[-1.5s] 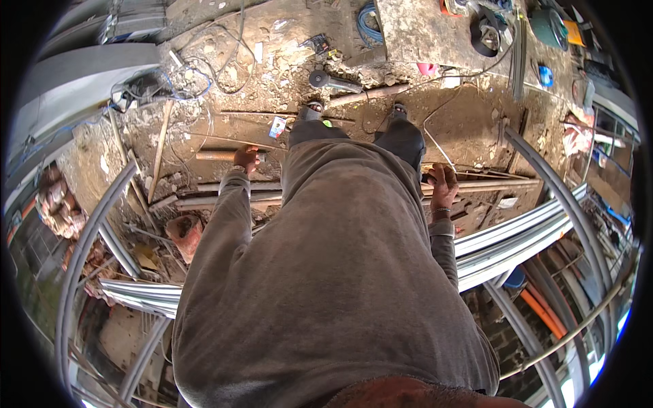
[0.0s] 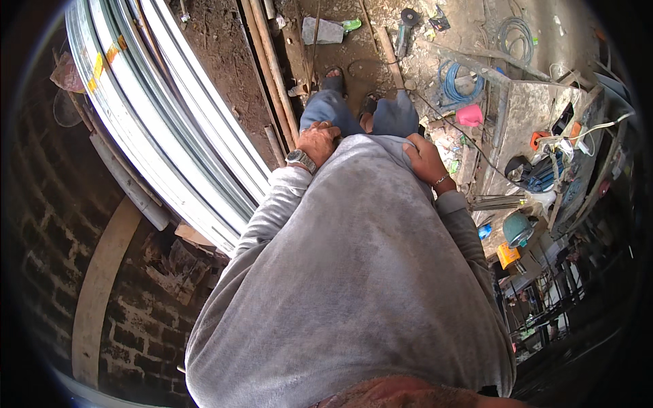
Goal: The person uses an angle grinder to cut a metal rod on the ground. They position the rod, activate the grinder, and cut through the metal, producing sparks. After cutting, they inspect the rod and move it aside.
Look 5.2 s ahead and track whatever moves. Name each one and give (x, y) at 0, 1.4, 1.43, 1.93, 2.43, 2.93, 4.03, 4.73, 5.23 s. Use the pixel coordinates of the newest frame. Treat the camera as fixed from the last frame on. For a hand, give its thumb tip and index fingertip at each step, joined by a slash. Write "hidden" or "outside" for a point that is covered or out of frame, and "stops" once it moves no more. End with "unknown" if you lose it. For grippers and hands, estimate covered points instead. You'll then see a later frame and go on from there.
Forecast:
teal angle grinder: (404, 36) (404, 36) (404, 36) (403, 26) (392, 24) (354, 11) (346, 20) (343, 34) (340, 37)
left hand: (336, 141)/(337, 136) (350, 82)/(351, 76) (349, 81)/(350, 74) (280, 45)/(281, 40) (356, 49)/(357, 39) (374, 35)/(368, 30) (368, 37)/(364, 34) (351, 26)/(357, 27) (342, 24)/(349, 26)
right hand: (406, 145)/(407, 143) (407, 38)/(413, 37) (406, 38)/(413, 38) (399, 33)/(410, 32) (395, 25)/(392, 27) (357, 12)/(355, 13) (354, 22)/(351, 18) (347, 46)/(349, 28) (344, 37)/(342, 27)

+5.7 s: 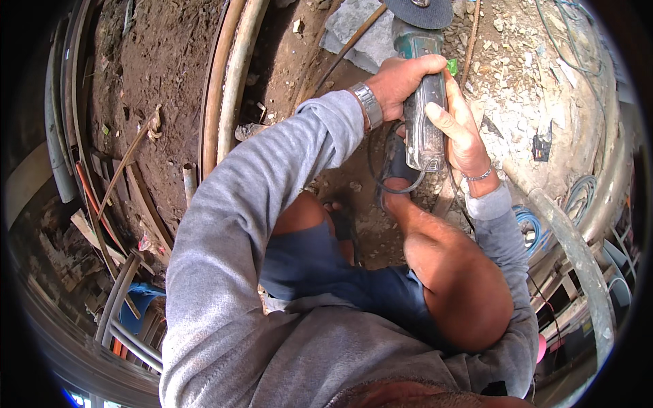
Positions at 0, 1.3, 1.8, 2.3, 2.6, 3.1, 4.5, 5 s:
teal angle grinder: (423, 82) (429, 86) (451, 90) (496, 21) (473, 11) (469, 15) (460, 15) (459, 15)
long rusty rebar rod: (329, 71) (329, 71) (329, 71) (324, 78) (327, 87) (326, 94) stops
left hand: (441, 60)/(445, 74) (445, 66)/(451, 78) (466, 103)/(456, 107) (289, 129)/(288, 116) (287, 145)/(282, 149) (288, 142)/(283, 150) (291, 143)/(289, 145) (289, 141)/(288, 145)
right hand: (436, 99)/(431, 66) (439, 111)/(442, 72) (442, 130)/(442, 93) (494, 50)/(505, 0) (483, 47)/outside (481, 44)/outside (472, 45)/outside (473, 45)/outside

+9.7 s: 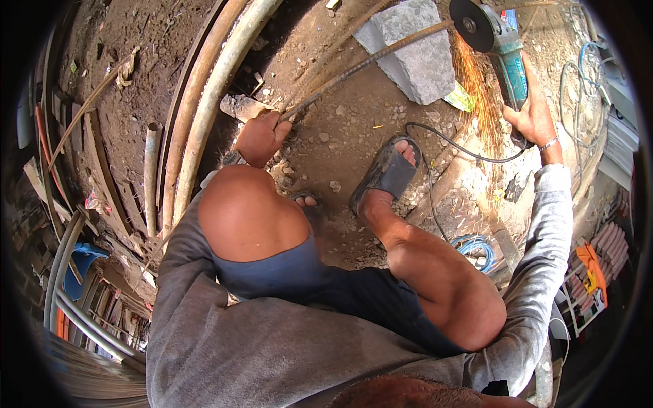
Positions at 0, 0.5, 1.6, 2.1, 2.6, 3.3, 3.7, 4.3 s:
teal angle grinder: (509, 63) (507, 61) (504, 61) (508, 62) (524, 54) (516, 54) (510, 52) (506, 51)

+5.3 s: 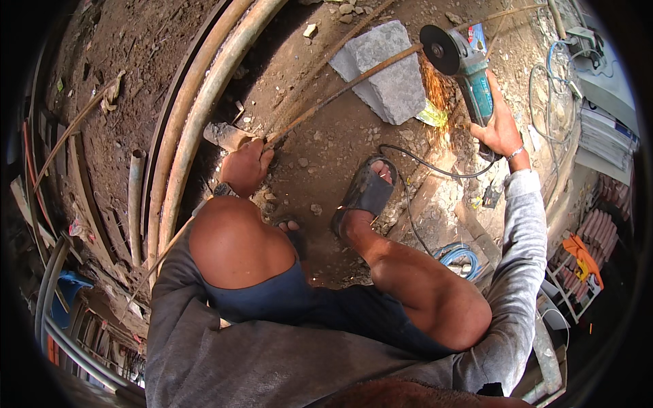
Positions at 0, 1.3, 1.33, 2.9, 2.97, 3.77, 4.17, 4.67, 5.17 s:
teal angle grinder: (474, 84) (485, 164) (484, 165) (499, 177) stops
long rusty rebar rod: (319, 106) (316, 91) (316, 89) (264, 81) (266, 71) (304, 144) (326, 99) (325, 112) (325, 112)
short ribbed rebar piece: hidden hidden hidden (523, 56) (529, 75) (531, 111) (503, 99) (527, 150) (460, 78)
left hand: (271, 152)/(259, 151) (252, 154)/(247, 145) (252, 154)/(247, 145) (202, 165)/(195, 177) (197, 157)/(192, 170) (250, 206)/(234, 212) (273, 152)/(260, 160) outside (315, 62)/(312, 50)
right hand: (478, 122)/(489, 70) (479, 170)/(464, 167) (474, 171)/(463, 169) (589, 84)/(586, 85) (584, 114)/(579, 115) (567, 42)/(560, 40) (503, 83)/(502, 76) (566, 127)/(561, 114) (506, 62)/(495, 55)

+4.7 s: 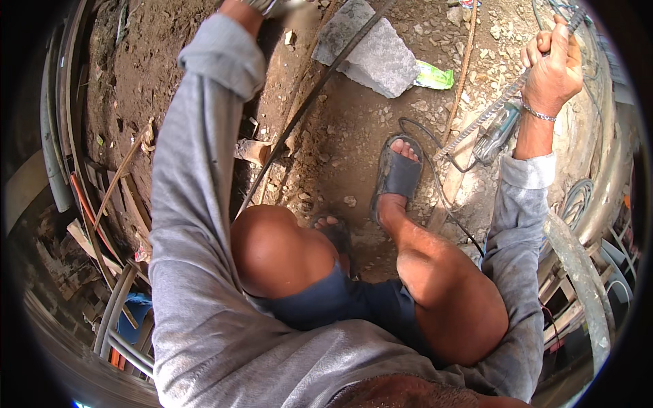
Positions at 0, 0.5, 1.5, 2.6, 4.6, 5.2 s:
long rusty rebar rod: (301, 110) (301, 110) (381, 29) (367, 37) (337, 52) (358, 41)
short ribbed rebar piece: (531, 73) (428, 24) (420, 5) (400, 16) hidden outside
left hand: outside (271, 72)/(270, 61) (330, 95)/(328, 107) (290, 135)/(290, 131) (317, 91)/(313, 86) (325, 91)/(320, 91)
right hand: (559, 26)/(548, 14) outside outside outside unknown

